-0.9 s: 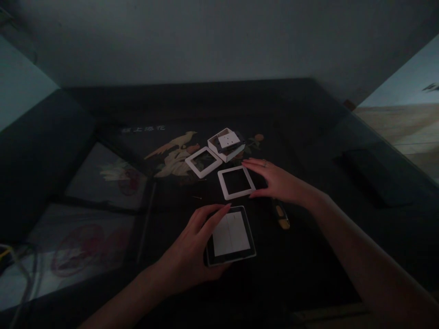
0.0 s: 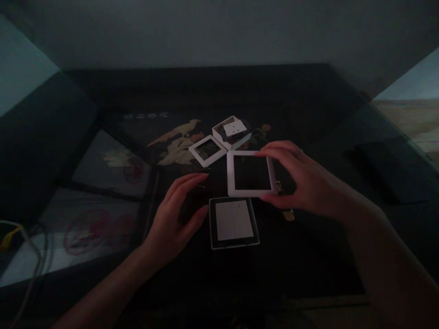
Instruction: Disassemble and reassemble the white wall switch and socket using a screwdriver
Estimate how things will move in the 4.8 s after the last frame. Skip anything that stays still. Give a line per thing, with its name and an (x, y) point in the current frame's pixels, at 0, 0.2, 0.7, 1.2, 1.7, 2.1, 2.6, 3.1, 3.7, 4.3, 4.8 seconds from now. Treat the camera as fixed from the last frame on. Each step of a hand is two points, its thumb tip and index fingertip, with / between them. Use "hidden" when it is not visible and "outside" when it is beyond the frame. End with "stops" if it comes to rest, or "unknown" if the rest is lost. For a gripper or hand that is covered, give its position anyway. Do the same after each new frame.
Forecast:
white double rocker switch with back box: (233, 223) (233, 223) (235, 222) (234, 222) (234, 221) (234, 222) (235, 221) (234, 235) stops
white square cover frame: (252, 174) (243, 221) (235, 224) (234, 222) (234, 222) (234, 221) (235, 220) stops
left hand: (204, 205)/(207, 179) (230, 263)/(218, 191) (214, 248)/(227, 198) (216, 248)/(222, 194) (220, 247)/(221, 192) (222, 247)/(223, 193) (226, 253)/(228, 197) (226, 244)/(228, 204) (225, 247)/(221, 217) (224, 247)/(225, 220) (224, 247)/(226, 225)
right hand: (261, 197)/(252, 161) (261, 236)/(245, 195) (250, 242)/(240, 208) (250, 242)/(239, 203) (248, 243)/(236, 197) (249, 240)/(236, 197) (245, 251)/(237, 193) (252, 241)/(245, 217) (255, 237)/(248, 218) (257, 235)/(248, 215) (257, 237)/(248, 222)

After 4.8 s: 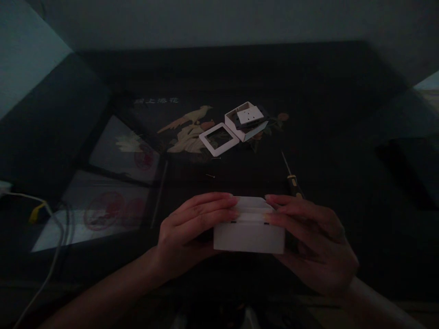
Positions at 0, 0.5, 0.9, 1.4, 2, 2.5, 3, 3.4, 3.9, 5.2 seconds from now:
white double rocker switch with back box: (249, 226) (250, 223) (250, 227) (254, 227) (252, 223) (248, 219) (259, 220) (332, 163) (321, 150) (316, 140)
white square cover frame: (249, 210) (251, 210) (248, 235) (254, 244) (252, 238) (249, 220) (260, 221) (338, 161) (326, 147) (320, 137)
left hand: (237, 240)/(239, 217) (229, 245)/(240, 223) (210, 221)/(233, 183) (237, 264)/(237, 206) (231, 257)/(234, 197) (246, 262)/(231, 183) (252, 271)/(230, 181) (229, 217)/(246, 201) unknown
right hand: (272, 233)/(266, 217) (266, 249)/(266, 179) (270, 253)/(281, 250) (274, 256)/(268, 204) (272, 246)/(268, 206) (261, 250)/(259, 185) (266, 254)/(265, 182) (331, 186)/(343, 137) (325, 158)/(326, 131) (252, 110)/(255, 103)

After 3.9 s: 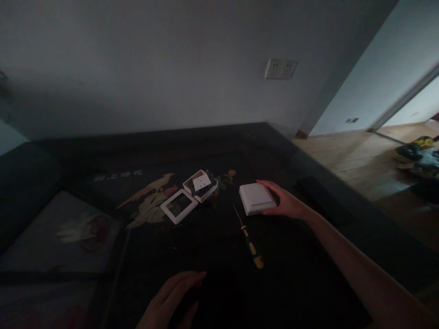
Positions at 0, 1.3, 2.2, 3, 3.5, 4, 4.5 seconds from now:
white double rocker switch with back box: (257, 198) (253, 190) stops
white square cover frame: (259, 196) (253, 188) stops
five-hole socket module with dark rim: (202, 183) (201, 181) (212, 270) (222, 287) (243, 239) (239, 242) (237, 234)
white socket back box: (200, 187) (200, 185) (205, 273) (212, 283) (214, 281) (215, 280) (217, 266)
right hand: (261, 204)/(256, 184) (202, 178)/(205, 172) (212, 311)/(210, 249) (239, 306)/(218, 275) (246, 261)/(243, 232) (242, 262)/(240, 234) (240, 256)/(239, 231)

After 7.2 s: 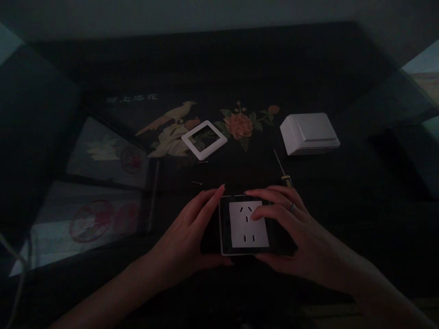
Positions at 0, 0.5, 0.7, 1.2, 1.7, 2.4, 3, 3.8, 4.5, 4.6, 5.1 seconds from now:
small metal screw: (197, 183) (197, 183) (197, 183) (197, 183) (197, 183) hidden hidden (269, 217) stops
left hand: (227, 259)/(224, 188) (235, 262)/(228, 194) (235, 261)/(229, 196) (232, 254)/(226, 196) (232, 256)/(226, 196) (188, 189)/(198, 186) (191, 188)/(197, 183) (264, 218)/(260, 220) (231, 203)/(247, 203) stops
right hand: (264, 243)/(252, 220) (260, 244)/(248, 218) (261, 247)/(248, 215) (267, 245)/(253, 206) (268, 243)/(253, 207) (209, 179)/(207, 178) (198, 188)/(196, 174) (267, 222)/(270, 223) (272, 216)/(266, 218) (272, 217)/(265, 218) (271, 221)/(265, 223)

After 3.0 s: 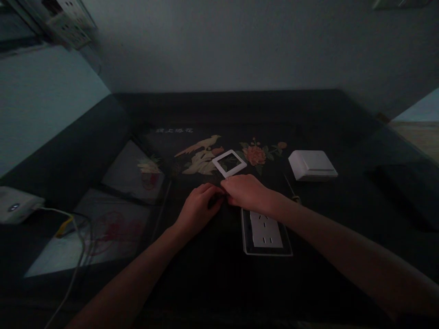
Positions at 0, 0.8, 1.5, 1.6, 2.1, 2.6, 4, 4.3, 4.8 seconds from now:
small metal screw: hidden (285, 213) (283, 221) (282, 222) (281, 224) (281, 225) hidden hidden hidden
left hand: (217, 200)/(223, 196) (281, 215)/(278, 219) (253, 212)/(266, 212) (254, 212)/(267, 213) (256, 213)/(268, 213) (256, 213)/(267, 213) (277, 262)/(275, 217) (268, 248)/(277, 220) (271, 254)/(279, 221)
right hand: (223, 200)/(221, 189) (284, 215)/(286, 214) (286, 221)/(282, 222) (286, 221)/(281, 223) (286, 225)/(281, 228) (286, 226)/(281, 227) (288, 224)/(284, 229) stops

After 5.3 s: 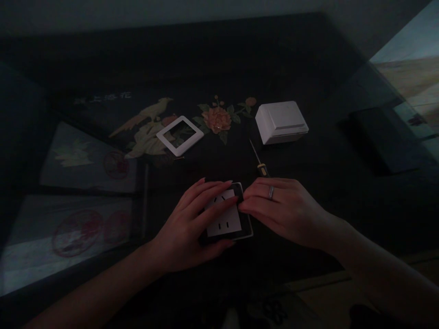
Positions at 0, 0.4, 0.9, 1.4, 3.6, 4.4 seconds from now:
yellow and black screwdriver: (262, 169) (262, 169) (267, 177) (280, 133) (293, 202) hidden
left hand: (228, 235)/(236, 199) (229, 235)/(237, 200) (229, 238)/(237, 200) (227, 234)/(238, 199) (231, 244)/(232, 188) (213, 237)/(211, 188)
right hand: (244, 203)/(242, 208) (248, 203)/(247, 204) (259, 192)/(263, 177) (281, 151)/(291, 133) (262, 230)/(258, 207) unknown

